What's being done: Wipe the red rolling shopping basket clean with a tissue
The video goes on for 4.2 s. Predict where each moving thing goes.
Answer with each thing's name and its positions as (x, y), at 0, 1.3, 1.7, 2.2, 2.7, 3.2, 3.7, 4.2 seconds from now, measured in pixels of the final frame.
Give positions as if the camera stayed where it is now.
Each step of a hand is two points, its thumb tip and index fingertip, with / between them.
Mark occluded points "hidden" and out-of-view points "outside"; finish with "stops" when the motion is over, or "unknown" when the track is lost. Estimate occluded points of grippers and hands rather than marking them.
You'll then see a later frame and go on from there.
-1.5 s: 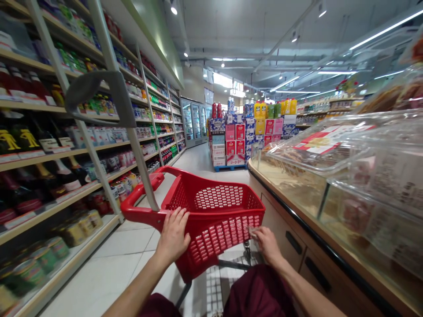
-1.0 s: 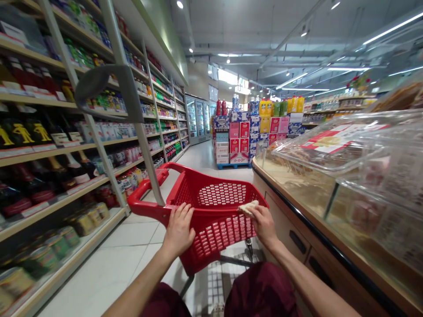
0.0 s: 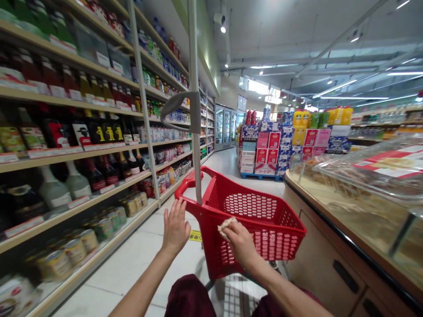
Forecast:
red rolling shopping basket: (241, 225) (234, 222) (236, 222) (240, 225) (241, 222) (241, 221) (243, 219) (238, 215)
crumpled white tissue: (227, 226) (187, 142) (193, 146) (205, 186) (238, 210) (267, 217) (296, 223) (250, 206)
left hand: (186, 222)/(188, 202) (182, 217)/(190, 198) (183, 218)/(191, 198) (187, 219)/(193, 199) (213, 228)/(216, 208) (225, 234)/(229, 214) (216, 225)/(219, 208) (207, 208)/(205, 203)
right hand: (226, 234)/(221, 233) (201, 167)/(186, 162) (205, 169)/(189, 163) (210, 196)/(199, 189) (253, 229)/(241, 215) (281, 236)/(267, 222) (294, 242)/(282, 227) (256, 220)/(248, 207)

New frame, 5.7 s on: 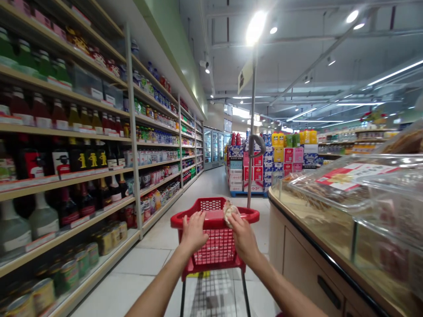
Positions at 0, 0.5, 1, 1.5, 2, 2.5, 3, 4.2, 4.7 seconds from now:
red rolling shopping basket: (214, 233) (213, 237) (210, 237) (209, 240) (207, 240) (206, 242) (203, 241) (207, 240) (207, 240)
crumpled white tissue: (230, 212) (213, 215) (187, 217) (191, 224) (182, 222) (202, 222) hidden (185, 222) (188, 222)
left hand: (202, 233)/(204, 213) (205, 236)/(207, 217) (193, 221)/(197, 211) (199, 224)/(203, 215) (188, 225)/(192, 215) (199, 226)/(202, 215) (218, 229)/(221, 219) (189, 226)/(194, 214) (196, 222)/(199, 213)
right hand: (239, 229)/(228, 217) (222, 229)/(213, 217) (229, 223)/(226, 216) (230, 228)/(229, 212) (228, 231)/(226, 213) (226, 232)/(225, 216) (231, 228)/(229, 212) (238, 226)/(237, 212) (239, 226)/(238, 212)

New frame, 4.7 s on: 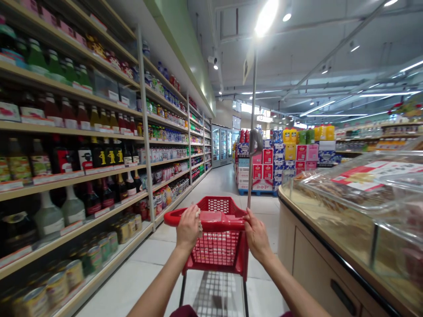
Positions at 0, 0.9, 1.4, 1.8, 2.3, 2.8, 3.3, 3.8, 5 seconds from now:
crumpled white tissue: (198, 216) (201, 215) (214, 215) (198, 215) (213, 211) hidden hidden hidden hidden
left hand: (205, 216)/(208, 208) (209, 220)/(213, 210) (212, 220)/(217, 210) (201, 220)/(205, 209) (214, 214)/(218, 208) (225, 216)/(229, 210) (225, 215)/(229, 210) (231, 216)/(234, 212) (224, 217)/(228, 210)

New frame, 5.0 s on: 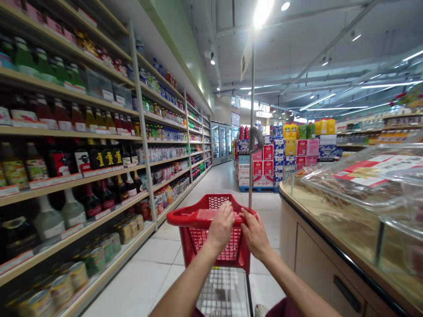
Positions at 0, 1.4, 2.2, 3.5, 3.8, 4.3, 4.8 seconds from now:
red rolling shopping basket: (215, 232) (217, 229) (218, 225) (218, 226) (220, 227) (223, 226) (225, 226)
crumpled white tissue: hidden (216, 214) hidden (237, 207) (236, 203) (234, 202) (232, 203)
left hand: (224, 217)/(228, 209) (211, 216)/(217, 208) (208, 227)/(203, 208) (217, 225)/(209, 209) (221, 225)/(213, 209) (222, 226)/(215, 209) (221, 222)/(218, 216)
right hand: (243, 223)/(241, 208) (245, 222)/(242, 209) (217, 218)/(212, 206) (242, 209)/(235, 205) (241, 210)/(237, 205) (239, 213)/(234, 207) (232, 210)/(228, 205)

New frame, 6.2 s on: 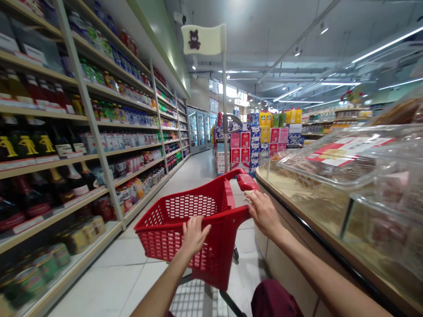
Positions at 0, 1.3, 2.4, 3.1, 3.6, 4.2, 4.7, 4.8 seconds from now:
red rolling shopping basket: (198, 225) (201, 216) (203, 216) (206, 216) (208, 217) (204, 214) stops
crumpled white tissue: (249, 195) (232, 196) (238, 191) (212, 205) (185, 218) (250, 189) (255, 174) (248, 194)
left hand: (205, 225)/(202, 217) (212, 231)/(214, 212) (198, 237)/(201, 216) (170, 248)/(172, 227) (145, 259)/(145, 240) (179, 239)/(182, 221) (185, 237)/(189, 219) (184, 238)/(189, 220)
right hand: (248, 205)/(244, 196) (242, 201)/(236, 197) (239, 203)/(233, 198) (214, 218)/(205, 212) (183, 229)/(177, 221) (251, 204)/(245, 195) (255, 192)/(250, 184) (252, 203)/(245, 197)

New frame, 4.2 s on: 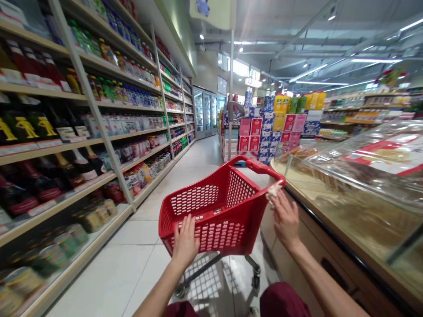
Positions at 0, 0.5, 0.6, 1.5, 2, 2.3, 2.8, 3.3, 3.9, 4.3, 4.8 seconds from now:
crumpled white tissue: (273, 192) (277, 174) (266, 194) (257, 200) (241, 225) (222, 220) (186, 253) (216, 233) (234, 228) (246, 227) (254, 213)
left hand: (191, 240)/(193, 220) (197, 237)/(200, 217) (196, 238)/(200, 218) (193, 241)/(199, 220) (192, 244)/(199, 221) (176, 248)/(181, 226) (152, 265)/(161, 238) (188, 240)/(193, 219) (206, 238)/(210, 216) (212, 235)/(216, 213) (212, 236)/(215, 213)
right hand: (273, 210)/(265, 199) (276, 194)/(270, 184) (270, 206)/(262, 198) (262, 212)/(252, 205) (245, 228)/(235, 224) (230, 231)/(219, 225) (184, 265)/(177, 258) (221, 243)/(211, 237) (240, 233)/(229, 226) (253, 228)/(242, 223) (265, 219)/(254, 213)

